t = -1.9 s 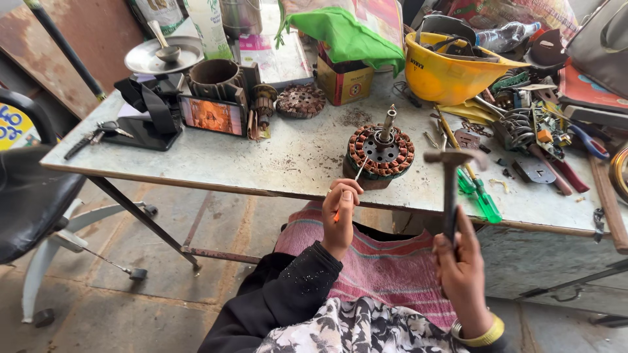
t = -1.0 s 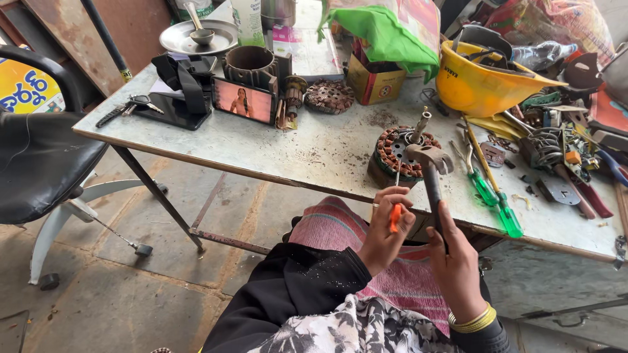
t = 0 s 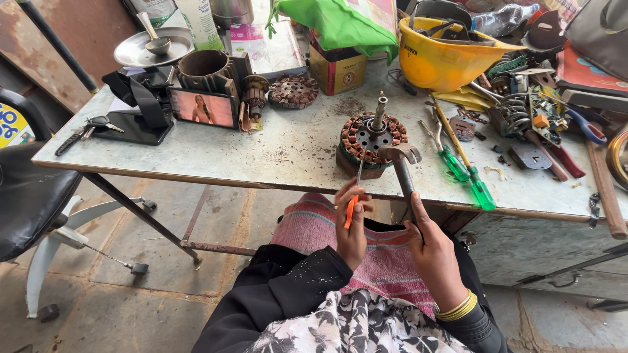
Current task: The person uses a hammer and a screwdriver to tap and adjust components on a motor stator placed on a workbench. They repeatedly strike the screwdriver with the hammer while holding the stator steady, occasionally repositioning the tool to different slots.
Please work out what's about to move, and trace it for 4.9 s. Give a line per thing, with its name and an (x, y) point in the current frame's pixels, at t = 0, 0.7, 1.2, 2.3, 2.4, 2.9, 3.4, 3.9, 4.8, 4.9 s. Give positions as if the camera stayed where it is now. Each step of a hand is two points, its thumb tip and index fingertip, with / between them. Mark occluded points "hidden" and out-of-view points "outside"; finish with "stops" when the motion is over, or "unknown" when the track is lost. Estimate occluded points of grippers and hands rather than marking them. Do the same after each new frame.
claw hammer with dark handle: (404, 178) (410, 178) (413, 180) (409, 175) (410, 174) (410, 171) (410, 171) (415, 171) (422, 171) (422, 171)
orange-handled scissors: (355, 194) (324, 184) (313, 144) (331, 165) (332, 165) (337, 164) (330, 158) (341, 164) (350, 165) (353, 166)
left hand: (356, 205)/(362, 191) (328, 189)/(332, 176) (312, 138)/(306, 136) (326, 181)/(332, 158) (324, 181)/(330, 159) (321, 177)/(333, 161) (316, 168)/(322, 153) (341, 168)/(337, 152) (339, 172)/(350, 160) (340, 173)/(353, 162)
right hand: (409, 227)/(416, 192) (416, 228)/(423, 192) (417, 230)/(425, 194) (415, 226)/(421, 189) (416, 225)/(422, 188) (414, 222)/(422, 185) (412, 221)/(420, 186) (421, 223)/(426, 185) (425, 223)/(434, 186) (426, 223)/(436, 186)

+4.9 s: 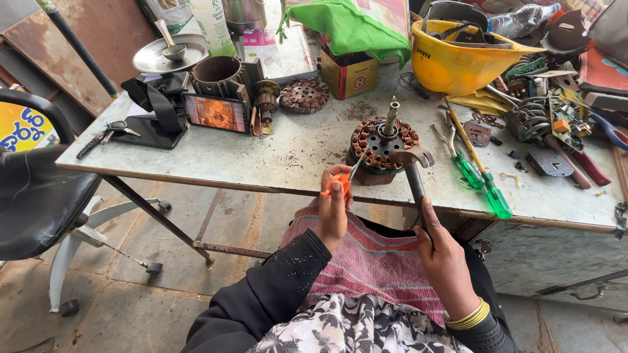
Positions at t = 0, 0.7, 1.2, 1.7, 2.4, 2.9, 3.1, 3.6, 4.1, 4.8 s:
claw hammer with dark handle: (414, 182) (418, 183) (419, 181) (422, 167) (425, 167) (417, 173) (414, 175) (407, 184) (401, 183) (373, 167)
orange-handled scissors: (347, 177) (338, 165) (337, 165) (349, 154) (357, 147) (343, 156) (332, 162) (328, 170) (323, 172) (322, 170)
left hand: (334, 184)/(349, 172) (323, 151)/(343, 157) (347, 159)/(355, 159) (361, 152)/(355, 148) (349, 147)/(359, 145) (331, 147)/(352, 145) (325, 152)/(342, 141) (324, 168)/(341, 157) (318, 165)/(333, 155) (314, 161)/(329, 158)
right hand: (418, 232)/(427, 197) (421, 232)/(430, 197) (423, 230)/(431, 194) (428, 212)/(435, 177) (435, 208)/(439, 174) (422, 220)/(429, 188) (419, 224)/(427, 189) (411, 235)/(418, 200) (410, 236)/(415, 198) (387, 218)/(387, 182)

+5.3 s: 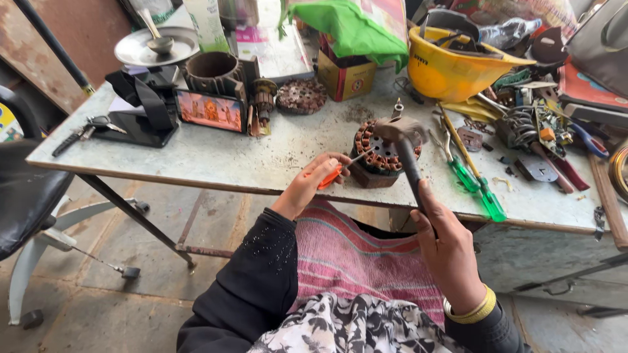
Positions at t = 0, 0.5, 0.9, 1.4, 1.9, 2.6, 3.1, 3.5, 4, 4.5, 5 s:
claw hammer with dark handle: (409, 165) (416, 168) (437, 161) (434, 162) (392, 166) stops
left hand: (332, 162)/(347, 163) (329, 160)/(344, 159) (330, 161)/(344, 162) (330, 163)/(344, 165) (330, 159)/(348, 160) (304, 150)/(347, 159) (329, 163)/(348, 159) (331, 167)/(342, 155) (329, 167)/(339, 151) (333, 170)/(341, 152) (335, 172)/(334, 147)
right hand: (415, 216)/(421, 182) (411, 212)/(417, 188) (427, 212)/(441, 182) (429, 211)/(444, 180) (401, 212)/(403, 179) (403, 216)/(407, 182) (401, 217)/(406, 184) (404, 217)/(407, 183) (413, 220)/(412, 182) (402, 215)/(402, 175) (404, 217)/(406, 179)

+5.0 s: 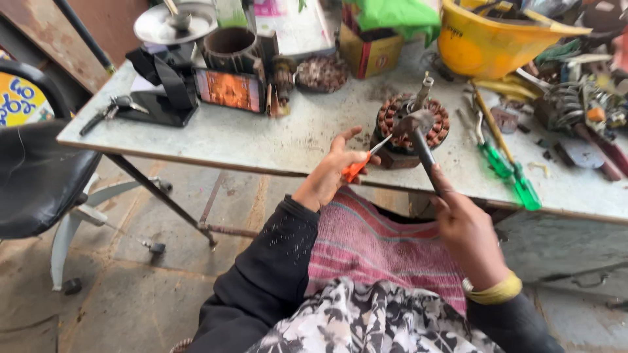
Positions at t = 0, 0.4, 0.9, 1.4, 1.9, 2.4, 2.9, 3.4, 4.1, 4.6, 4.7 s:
claw hammer with dark handle: (423, 150) (451, 136) (424, 152) (441, 162) (468, 181) (483, 178) (484, 181) (487, 182) stops
orange-handled scissors: (365, 161) (365, 160) (369, 161) (397, 170) (389, 165) (393, 171) (404, 178) (412, 180) (414, 183) (431, 208) (424, 205)
copper-wound motor stator with shaft: (412, 124) (412, 124) (412, 124) (410, 122) (414, 124) (426, 126) (422, 124) (425, 125) (427, 127) (434, 127) (434, 127)
left hand: (362, 154)/(360, 128) (361, 155)/(360, 128) (366, 160)/(365, 134) (405, 180)/(392, 147) (390, 163)/(383, 135) (394, 183)/(391, 146) (398, 186)/(403, 155) (420, 192)/(415, 161) (419, 205)/(422, 177) (446, 240)/(439, 217) (444, 242)/(436, 212)
right hand: (435, 202)/(439, 162) (456, 198)/(468, 155) (444, 203)/(448, 162) (452, 212)/(458, 177) (471, 229)/(487, 196) (486, 226)/(497, 194) (485, 230)/(497, 196) (486, 230)/(499, 197) stops

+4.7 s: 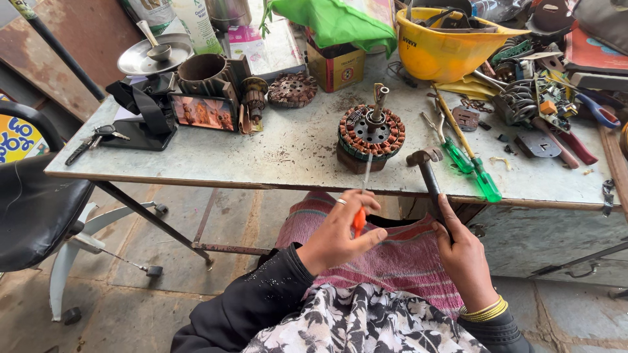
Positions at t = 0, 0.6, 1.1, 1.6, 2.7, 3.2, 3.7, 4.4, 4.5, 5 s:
claw hammer with dark handle: (430, 180) (427, 182) (427, 182) (429, 182) (382, 155) stops
orange-handled scissors: (362, 203) (323, 171) (313, 170) (327, 163) (329, 178) (336, 175) (332, 166) (340, 167) (345, 170) (343, 177)
left hand: (381, 236)/(374, 208) (329, 178)/(323, 167) (312, 172)/(313, 162) (326, 166)/(324, 159) (332, 186)/(332, 170) (331, 180)/(340, 167) (335, 173)/(333, 159) (347, 172)/(348, 162) (356, 178)/(352, 164) (323, 191)/(347, 165)
right hand: (434, 226)/(442, 194) (430, 227)/(440, 194) (429, 227)/(438, 195) (433, 229)/(440, 197) (394, 197)/(396, 163) (391, 204)/(395, 168) stops

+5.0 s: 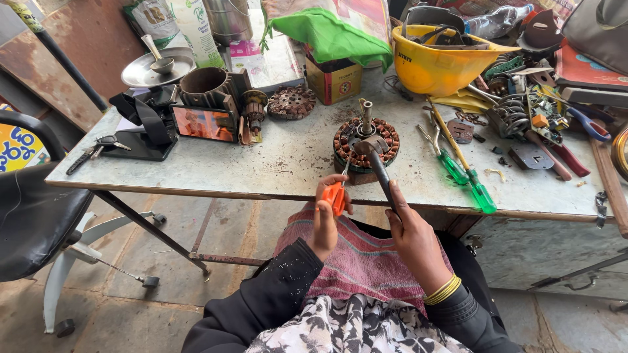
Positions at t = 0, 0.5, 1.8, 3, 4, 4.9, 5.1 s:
claw hammer with dark handle: (380, 171) (382, 171) (371, 166) (376, 169) (367, 155) (345, 151) (371, 135)
orange-handled scissors: (339, 189) (357, 194) (327, 174) (317, 167) (311, 167) (306, 169) (306, 169)
left hand: (319, 203)/(344, 177) (351, 205)/(362, 177) (313, 173)/(328, 162) (297, 164)/(323, 159) (297, 166)/(310, 148) (291, 167)/(308, 150) (289, 166)/(301, 144)
right hand: (389, 216)/(395, 180) (391, 216)/(397, 181) (381, 213)/(385, 177) (383, 215)/(390, 178) (381, 203)/(383, 167) (366, 198)/(362, 158) (371, 192)/(372, 159)

